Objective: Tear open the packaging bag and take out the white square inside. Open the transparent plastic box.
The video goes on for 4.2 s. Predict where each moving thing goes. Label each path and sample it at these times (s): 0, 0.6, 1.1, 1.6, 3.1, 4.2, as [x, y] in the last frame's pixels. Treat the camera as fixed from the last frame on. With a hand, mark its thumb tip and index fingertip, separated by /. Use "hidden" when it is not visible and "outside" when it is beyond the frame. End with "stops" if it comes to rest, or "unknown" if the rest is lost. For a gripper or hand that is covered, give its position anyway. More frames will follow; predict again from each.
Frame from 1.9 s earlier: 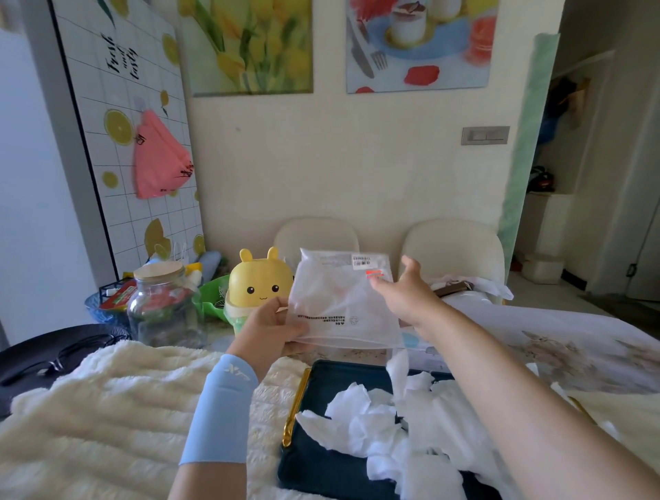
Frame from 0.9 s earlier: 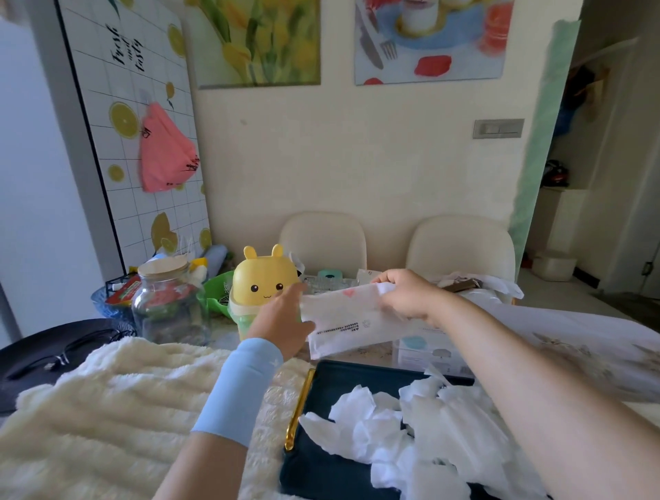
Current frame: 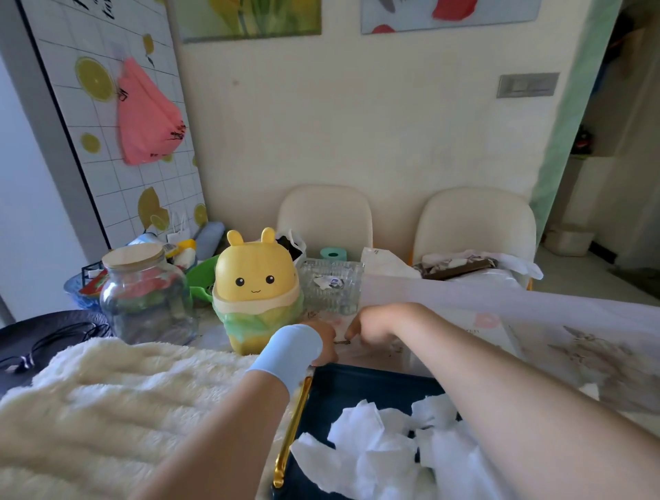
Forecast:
translucent plastic packaging bag: [345, 345] [332, 349] stops
transparent plastic box: [469, 340] [472, 354] [462, 351] [477, 346] [524, 372] [539, 423]
left hand: [333, 352]/[330, 336] [439, 354]/[438, 309] [430, 357]/[433, 318] [439, 311]/[434, 293] [535, 381]/[548, 383] outside/[572, 427]
right hand: [370, 332]/[345, 335] [466, 359]/[450, 325] [464, 355]/[456, 330] [470, 313]/[471, 287] [525, 366]/[520, 365] outside

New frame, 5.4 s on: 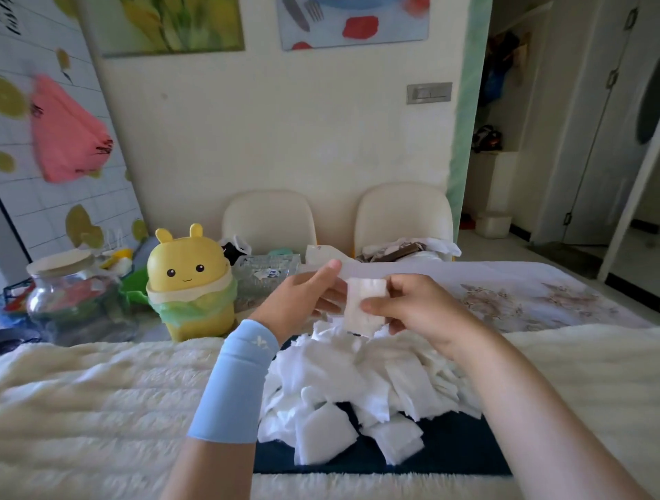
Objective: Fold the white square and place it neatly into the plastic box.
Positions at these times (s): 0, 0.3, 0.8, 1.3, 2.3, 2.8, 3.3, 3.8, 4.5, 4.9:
stack of white cotton squares: [365, 305] [363, 291] [350, 289] [357, 281] [344, 294] [362, 293] [360, 293] [371, 302] [340, 290] [358, 297]
white cotton square: hidden hidden hidden hidden [384, 279] [373, 291] [365, 293] [374, 302] hidden hidden
white cotton square: [414, 387] [414, 387] [414, 387] [414, 387] [414, 387] [414, 387] [414, 387] [414, 387] [416, 392] [396, 317]
left hand: [342, 268]/[351, 296] [349, 292]/[355, 289] [353, 262]/[354, 284] [340, 277]/[355, 277] [331, 275]/[335, 284] [347, 274]/[360, 282] [344, 278]/[357, 286] [355, 277]/[366, 290] [335, 303]/[341, 289] [354, 288]/[358, 292]
right hand: [359, 306]/[362, 300] [371, 280]/[366, 288] [370, 265]/[354, 277] [360, 284]/[366, 261] [377, 281]/[386, 271] [359, 299]/[370, 262] [358, 299]/[365, 289] [363, 311]/[367, 249] [404, 391]/[385, 371] [394, 309]/[390, 302]

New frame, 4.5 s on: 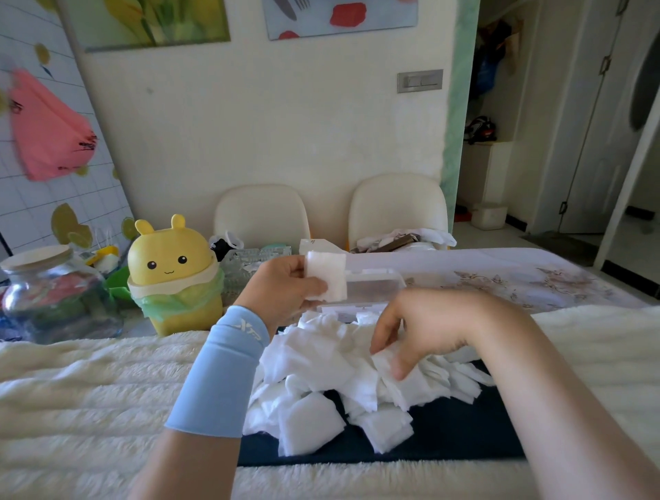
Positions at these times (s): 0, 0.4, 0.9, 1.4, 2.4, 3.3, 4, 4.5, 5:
stack of white cotton squares: [326, 276] [344, 282] [365, 280] [364, 271] [337, 262] [328, 295] [312, 289] [312, 289] hidden
white cotton square: [403, 376] [380, 299] [370, 278] [364, 271] hidden hidden hidden hidden hidden
stack of white cotton squares: hidden hidden hidden hidden hidden hidden hidden [295, 348] [323, 278]
left hand: [321, 289]/[326, 275] [339, 273]/[344, 277] [346, 268]/[367, 274] [361, 265]/[370, 265] [310, 263]/[309, 257] [315, 282]/[321, 274] [309, 275]/[316, 282] [286, 334]/[300, 330] [311, 277]/[314, 293]
right hand: [391, 377]/[372, 357] [379, 291]/[375, 285] [360, 269]/[364, 251] [358, 257]/[369, 235] [344, 265]/[346, 263] [339, 291]/[336, 301] [323, 285]/[339, 300] [299, 361]/[295, 331] [337, 288]/[327, 289]

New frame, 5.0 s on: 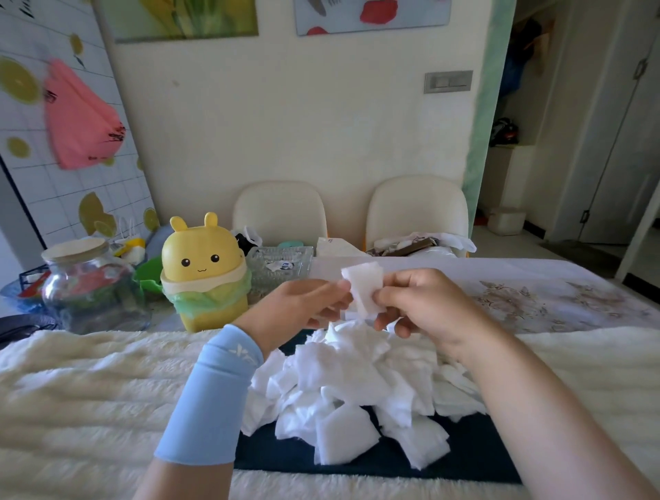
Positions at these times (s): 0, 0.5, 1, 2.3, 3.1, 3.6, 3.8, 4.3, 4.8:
stack of white cotton squares: [363, 288] [344, 302] [297, 285] [367, 300] [365, 296] [365, 303] [331, 291] [330, 292] [366, 302]
white cotton square: hidden hidden hidden hidden hidden hidden hidden [364, 330] [371, 300]
left hand: [353, 288]/[352, 302] [332, 306]/[340, 309] [284, 294]/[288, 292] [346, 288]/[361, 297] [339, 287]/[356, 295] [362, 305]/[366, 294] [327, 297]/[329, 285] [324, 282]/[328, 287] [350, 290]/[366, 297]
right hand: [376, 298]/[368, 300] [363, 294]/[363, 312] [327, 318]/[331, 309] [364, 321]/[368, 289] [364, 291]/[375, 289] [358, 294]/[364, 271] [365, 299]/[367, 298] [366, 332]/[368, 315] [371, 294]/[371, 283]

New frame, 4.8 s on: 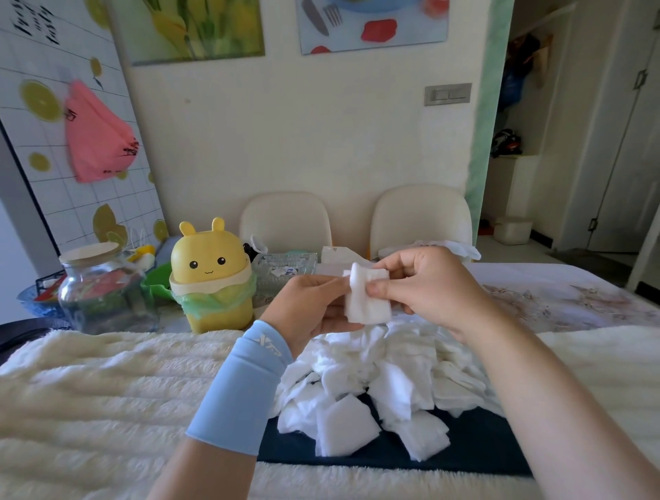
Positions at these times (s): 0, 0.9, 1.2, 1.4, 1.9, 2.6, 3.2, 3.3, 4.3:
stack of white cotton squares: [364, 296] [367, 292] [369, 294] [367, 298] [365, 263] [356, 294] stops
left hand: [349, 286]/[365, 293] [349, 281]/[365, 291] [371, 301]/[373, 291] [361, 301]/[364, 296] [355, 282]/[353, 252] [345, 294]/[349, 285] [357, 290]/[358, 282] [357, 283]/[356, 275] [325, 310]/[329, 318]
right hand: [369, 288]/[369, 278] [372, 288]/[369, 281] [368, 286]/[368, 260] [371, 294]/[365, 273] [365, 269]/[361, 266] [363, 297]/[372, 291] [375, 280]/[367, 288] [378, 270]/[373, 276] [347, 328]/[349, 325]

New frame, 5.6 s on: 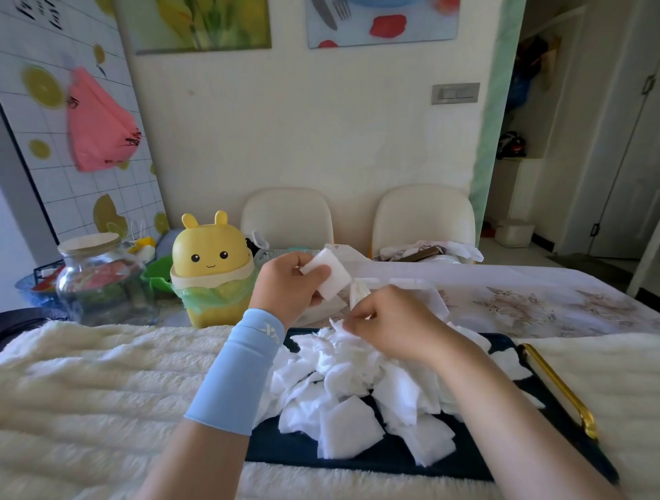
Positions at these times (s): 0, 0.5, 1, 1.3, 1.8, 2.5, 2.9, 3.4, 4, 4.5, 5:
stack of white cotton squares: [326, 273] [366, 291] [370, 303] [370, 298] [332, 275] [351, 284] [371, 287] [356, 289] [374, 294] [365, 297] [342, 287]
white cotton square: hidden hidden hidden hidden hidden [377, 289] [378, 284] [391, 269] [378, 293] [365, 297] hidden
left hand: [322, 269]/[323, 272] [348, 280]/[357, 287] [350, 289]/[363, 302] [364, 290]/[365, 297] [330, 286]/[327, 276] [342, 283]/[349, 288] [351, 278]/[364, 285] [345, 280]/[350, 286] [352, 272]/[367, 285] [361, 301]/[364, 289] [333, 273]/[335, 279]
right hand: [344, 319]/[357, 336] [374, 267]/[364, 279] [366, 281]/[364, 288] [364, 275]/[365, 256] [351, 310]/[354, 285] [378, 265]/[372, 266] [378, 268]/[379, 257] [399, 256]/[395, 248] [371, 279]/[374, 266] [369, 279]/[371, 260] [381, 309]/[381, 316]

